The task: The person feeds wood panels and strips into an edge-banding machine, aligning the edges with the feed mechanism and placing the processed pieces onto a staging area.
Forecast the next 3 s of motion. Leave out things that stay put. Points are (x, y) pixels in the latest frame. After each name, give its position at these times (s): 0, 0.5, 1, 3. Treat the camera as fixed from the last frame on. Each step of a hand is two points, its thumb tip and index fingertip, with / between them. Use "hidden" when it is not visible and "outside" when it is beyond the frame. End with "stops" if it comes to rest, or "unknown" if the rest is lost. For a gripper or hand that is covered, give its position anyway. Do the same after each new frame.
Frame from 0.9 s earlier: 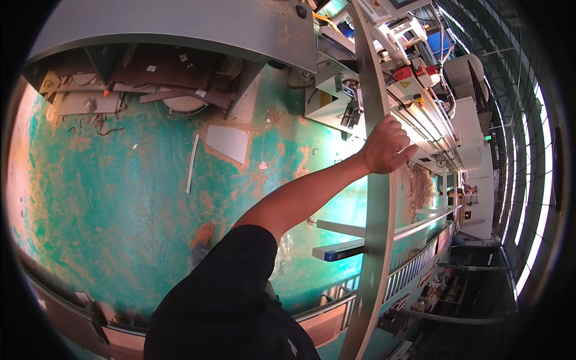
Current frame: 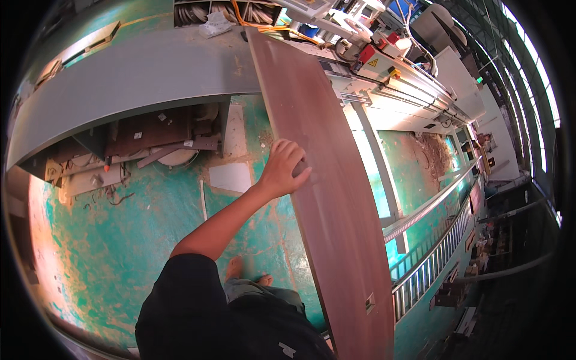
long brown wood panel with square cutout: (340, 220) (321, 226) (319, 220) (395, 257)
left hand: (309, 167)/(300, 158) (260, 154)/(257, 160) (255, 148)/(253, 156) (344, 134)/(342, 142)

